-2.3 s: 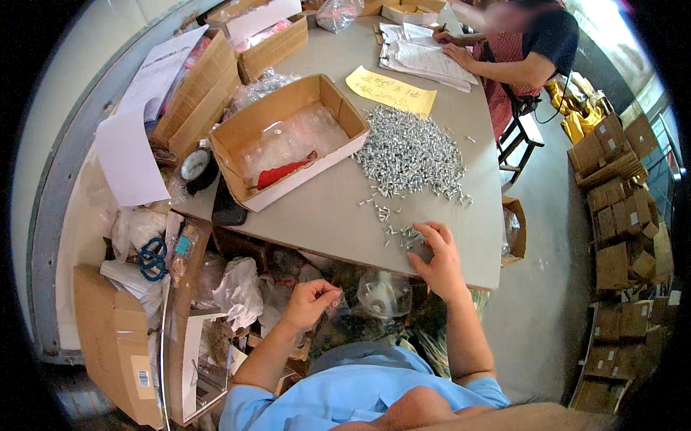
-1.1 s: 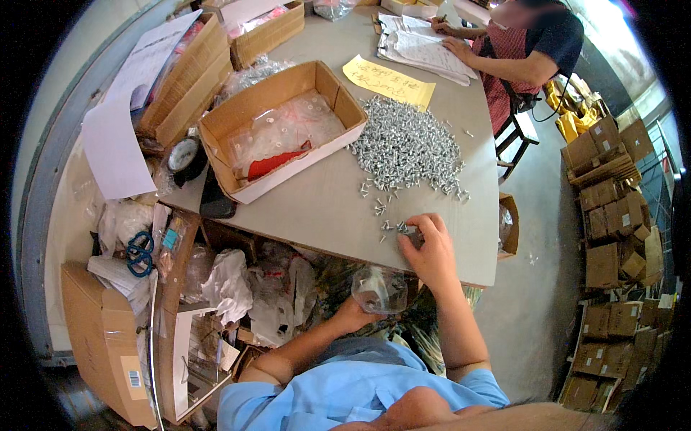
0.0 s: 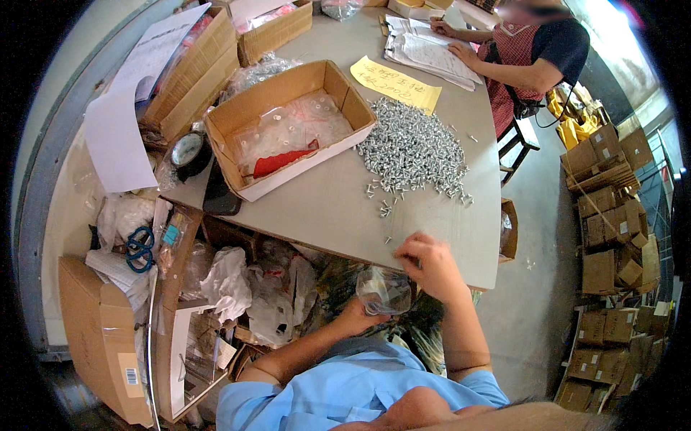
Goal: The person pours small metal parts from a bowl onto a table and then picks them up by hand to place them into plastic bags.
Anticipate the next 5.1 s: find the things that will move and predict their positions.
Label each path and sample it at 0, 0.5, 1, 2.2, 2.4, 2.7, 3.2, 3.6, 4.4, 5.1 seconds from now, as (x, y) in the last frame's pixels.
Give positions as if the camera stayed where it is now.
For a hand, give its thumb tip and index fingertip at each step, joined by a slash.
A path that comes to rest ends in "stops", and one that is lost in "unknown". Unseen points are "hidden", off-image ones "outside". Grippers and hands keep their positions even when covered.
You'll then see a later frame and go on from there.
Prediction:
small clear plastic bag: (374, 308) (374, 306) (376, 309) (372, 307) (367, 306) (361, 305) (346, 320) (370, 301) (377, 303) hidden
left hand: (388, 318)/(385, 306) (389, 317)/(386, 305) (391, 318)/(388, 304) (387, 317)/(383, 305) (387, 309)/(378, 304) (381, 307)/(370, 300) (359, 346)/(365, 315) (364, 298)/(362, 294) (375, 288)/(367, 287) (301, 116)/(296, 100)
right hand: (403, 260)/(400, 253) (387, 217)/(389, 205) (398, 254)/(397, 246) (399, 259)/(398, 253) (395, 282)/(396, 277) (394, 275)/(395, 269) (357, 335)/(355, 327) (379, 307)/(384, 299) (385, 297)/(392, 290) (421, 255)/(425, 248)

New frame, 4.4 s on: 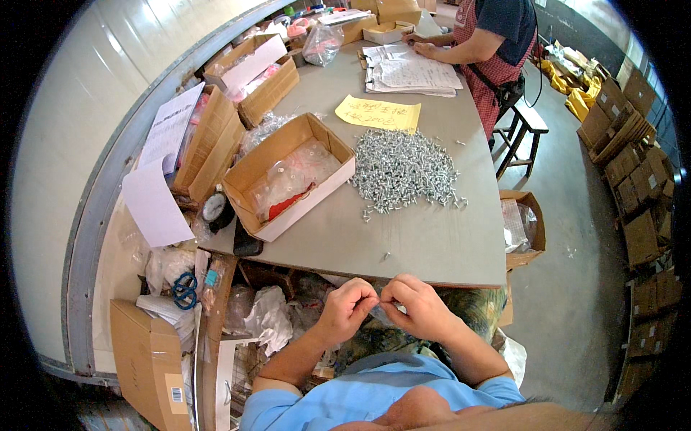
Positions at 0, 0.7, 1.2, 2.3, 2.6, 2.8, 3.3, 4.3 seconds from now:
small clear plastic bag: hidden hidden (295, 170) (356, 327) (385, 328) (393, 322) stops
handful of small silver screws: hidden hidden hidden (406, 246) (407, 246) (409, 248) (413, 249) (424, 274)
left hand: (376, 298)/(370, 299) (299, 165)/(293, 152) (290, 168)/(287, 165) (363, 324)/(354, 324) (398, 334)/(397, 320) (404, 332)/(403, 318) (407, 329)/(402, 316) (411, 321)/(401, 318)
right hand: (386, 305)/(389, 298) (424, 264)/(427, 258) (404, 216)/(426, 184) (415, 273)/(412, 233) (418, 262)/(414, 236) (416, 256)/(411, 237) (419, 256)/(417, 238) (415, 272)/(411, 263)

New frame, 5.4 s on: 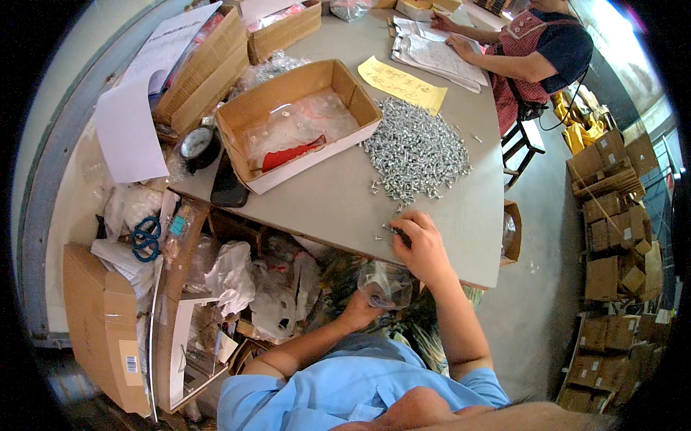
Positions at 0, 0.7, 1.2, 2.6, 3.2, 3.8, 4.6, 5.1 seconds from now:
left hand: (390, 306)/(382, 300) (390, 306)/(383, 299) (391, 306)/(382, 300) (385, 301)/(374, 293) (363, 319)/(366, 286) (372, 270)/(366, 269) (285, 138)/(287, 131) (282, 113)/(278, 111)
right hand: (398, 238)/(396, 223) (403, 216)/(402, 204) (405, 252)/(400, 246) (406, 270)/(405, 264) (367, 320)/(367, 313) (389, 286)/(392, 283) (419, 248)/(424, 248) (418, 249)/(423, 249)

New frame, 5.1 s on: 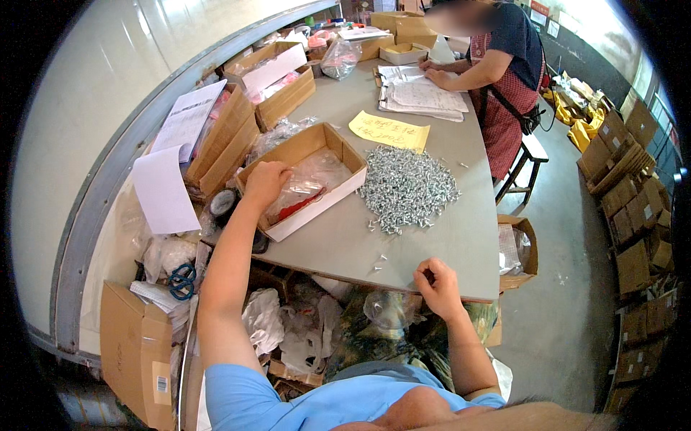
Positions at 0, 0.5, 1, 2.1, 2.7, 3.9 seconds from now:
small clear plastic bag: (295, 183) (288, 182) (327, 263) (369, 343) (388, 332) (390, 330)
handful of small silver screws: hidden hidden (402, 230) (419, 253) (413, 292) hidden
left hand: (290, 173)/(286, 172) (281, 177)/(281, 171) (326, 258)/(324, 261) (378, 345)/(375, 342) (402, 340)/(403, 325) (405, 337)/(401, 327)
right hand: (418, 274)/(422, 273) (419, 269)/(420, 262) (416, 243)/(405, 223) (420, 257)/(424, 245) (410, 295)/(409, 283) (404, 252)/(405, 244)

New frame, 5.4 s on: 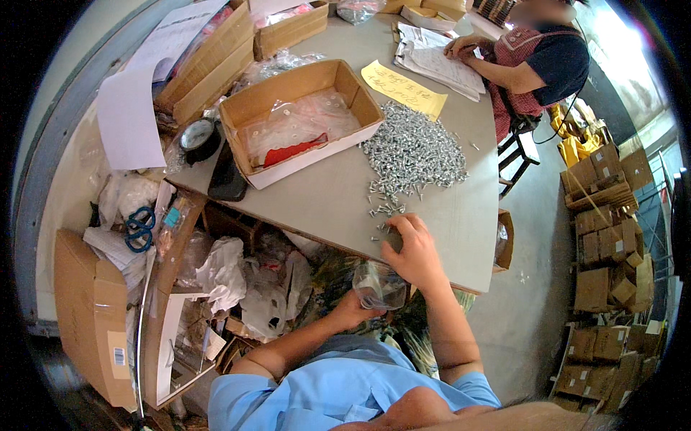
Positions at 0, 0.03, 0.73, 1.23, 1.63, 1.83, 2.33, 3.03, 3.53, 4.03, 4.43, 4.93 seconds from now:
small clear plastic bag: hidden hidden hidden hidden hidden hidden hidden hidden hidden hidden (306, 113) (316, 131)
left hand: (384, 314)/(380, 304) (383, 314)/(380, 304) (384, 311)/(378, 306) (383, 312)/(377, 302) (381, 315)/(376, 303) (380, 310)/(371, 299) (374, 311)/(366, 294) (359, 306)/(357, 292) (370, 280)/(364, 275) (308, 101)/(312, 96) (298, 113)/(298, 109) (317, 138)/(316, 133)
right hand: (389, 241)/(393, 222) (386, 241)/(391, 222) (373, 243)/(374, 235) (406, 216)/(409, 205) (398, 258)/(397, 248) (394, 278)/(393, 268) (392, 271)/(393, 265) (372, 313)/(375, 305) (382, 294)/(388, 291) (402, 262)/(408, 262) (403, 263)/(409, 261) (408, 220)/(406, 195)

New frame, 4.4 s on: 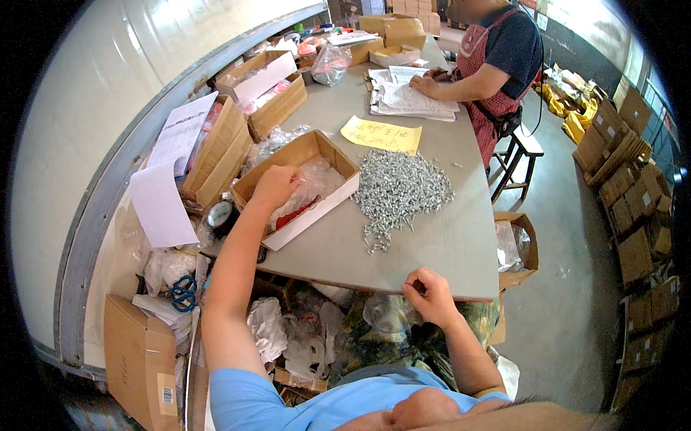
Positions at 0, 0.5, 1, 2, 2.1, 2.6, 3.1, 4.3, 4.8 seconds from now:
small clear plastic bag: (301, 181) (302, 196) (342, 334) (391, 335) stops
handful of small silver screws: hidden (397, 232) (400, 269) (405, 268) (413, 272) hidden hidden hidden hidden
left hand: (295, 183)/(294, 179) (304, 202)/(303, 198) (350, 324)/(344, 324) (405, 340)/(403, 328) stops
right hand: (406, 288)/(411, 286) (407, 250)/(399, 229) (409, 280)/(404, 257) (406, 271)/(403, 261) (409, 274)/(407, 265) (391, 270)/(390, 258) (387, 256)/(387, 244) (383, 270)/(385, 261) (386, 237)/(388, 228)

